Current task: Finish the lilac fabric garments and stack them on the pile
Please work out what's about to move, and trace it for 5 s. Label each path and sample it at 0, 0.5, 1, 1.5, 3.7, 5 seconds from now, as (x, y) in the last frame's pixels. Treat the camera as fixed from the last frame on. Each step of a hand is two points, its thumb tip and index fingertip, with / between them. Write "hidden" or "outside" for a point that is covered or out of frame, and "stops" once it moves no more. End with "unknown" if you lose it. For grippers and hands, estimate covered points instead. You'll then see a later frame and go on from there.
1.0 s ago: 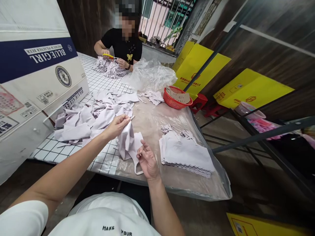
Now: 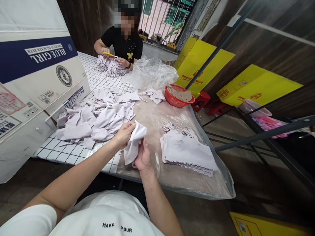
lilac camisole with scalloped hem: (134, 140) (134, 140) (131, 137) (141, 155) (137, 125) (149, 145)
left hand: (141, 121)/(135, 128) (138, 120)/(133, 126) (136, 120)/(131, 125) (151, 144)/(146, 145) (104, 101)/(103, 99) (141, 145)/(140, 139)
right hand: (145, 138)/(137, 134) (139, 146)/(137, 150) (174, 155)/(174, 153) (150, 146)/(151, 145) (184, 123)/(184, 124) (162, 120)/(166, 125)

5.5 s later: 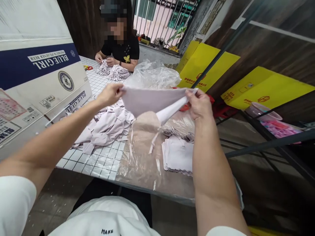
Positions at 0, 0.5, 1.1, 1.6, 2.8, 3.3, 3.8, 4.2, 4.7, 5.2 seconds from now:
lilac camisole with scalloped hem: (153, 102) (132, 159) (134, 168) (134, 169) (131, 166) (135, 169) stops
left hand: (125, 93)/(123, 96) (103, 155)/(106, 158) (109, 173)/(117, 172) (155, 163)/(159, 155) (153, 162)/(159, 158) (150, 161)/(152, 158) (145, 161)/(145, 161) stops

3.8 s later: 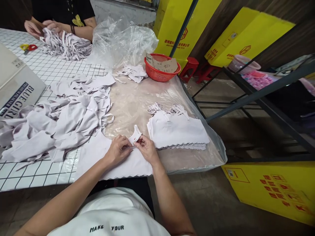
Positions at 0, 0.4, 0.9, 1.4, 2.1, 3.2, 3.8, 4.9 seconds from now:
lilac camisole with scalloped hem: (118, 163) (119, 164) (120, 163) (120, 163) (118, 163) (120, 155) (119, 159) (117, 157)
left hand: (131, 148)/(131, 148) (132, 147)/(129, 149) (133, 148)/(130, 150) (132, 147)/(129, 150) (132, 147)/(128, 151) (144, 157)/(144, 143) (111, 156)/(116, 145) (109, 154)/(113, 146)
right hand: (133, 143)/(135, 142) (134, 144)/(136, 144) (134, 146)/(137, 146) (135, 146)/(138, 147) (132, 144)/(134, 144) (134, 114)/(135, 114) (95, 122)/(102, 123) (121, 183)/(114, 187)

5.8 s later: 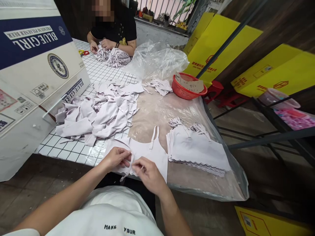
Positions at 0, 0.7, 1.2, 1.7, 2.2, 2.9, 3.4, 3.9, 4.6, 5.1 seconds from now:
lilac camisole with scalloped hem: (140, 156) (141, 159) (139, 154) (137, 157) (135, 159) (136, 159) (134, 159) (133, 161) (129, 165) (161, 125)
left hand: (135, 151)/(131, 158) (129, 146)/(123, 153) (128, 142)/(120, 147) (129, 134)/(122, 138) (130, 133)/(125, 136) (125, 146)/(125, 147) (125, 147)/(124, 148) (123, 146)/(123, 146) (107, 163)/(96, 167) unknown
right hand: (131, 168)/(130, 169) (126, 152)/(128, 153) (119, 166)/(120, 172) (134, 202)/(128, 203) (141, 142)/(136, 144) (129, 144)/(131, 146) (128, 145)/(130, 148) (126, 142)/(126, 144) (163, 176)/(168, 182) (207, 124)/(213, 124)

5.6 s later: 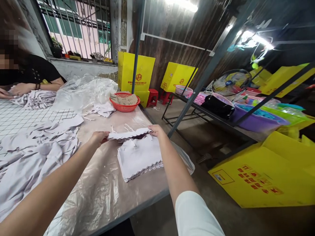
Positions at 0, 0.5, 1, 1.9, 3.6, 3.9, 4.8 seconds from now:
lilac camisole with scalloped hem: (129, 134) (144, 146) (144, 154) (135, 153) stops
lilac camisole with scalloped hem: hidden hidden hidden hidden (70, 193) (70, 193) (74, 201)
left hand: (111, 131)/(109, 131) (126, 152)/(122, 148) (126, 168)/(124, 164) (80, 155)/(79, 150) (41, 191)/(44, 200) (43, 198)/(43, 204) (68, 192)/(71, 187)

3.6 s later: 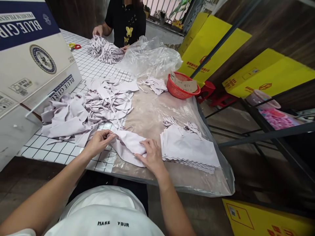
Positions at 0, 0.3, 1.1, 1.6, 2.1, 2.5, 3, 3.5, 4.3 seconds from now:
lilac camisole with scalloped hem: (129, 146) (133, 146) (127, 152) (131, 150) (124, 148) (124, 146) (124, 148) (126, 151) (132, 148)
left hand: (117, 134)/(113, 139) (117, 139)/(113, 142) (125, 143)/(126, 140) (112, 142)/(107, 144) (100, 132)/(96, 132) (110, 133)/(105, 136) (109, 132)/(105, 134) (122, 137)/(115, 138) (146, 132)/(132, 132)
right hand: (139, 149)/(141, 144) (150, 136)/(149, 141) (132, 146)/(133, 142) (161, 150)/(154, 141) (156, 131)/(155, 132) (137, 156)/(139, 155) (170, 159)/(166, 162) (178, 150)/(159, 143) (140, 144)/(135, 133)

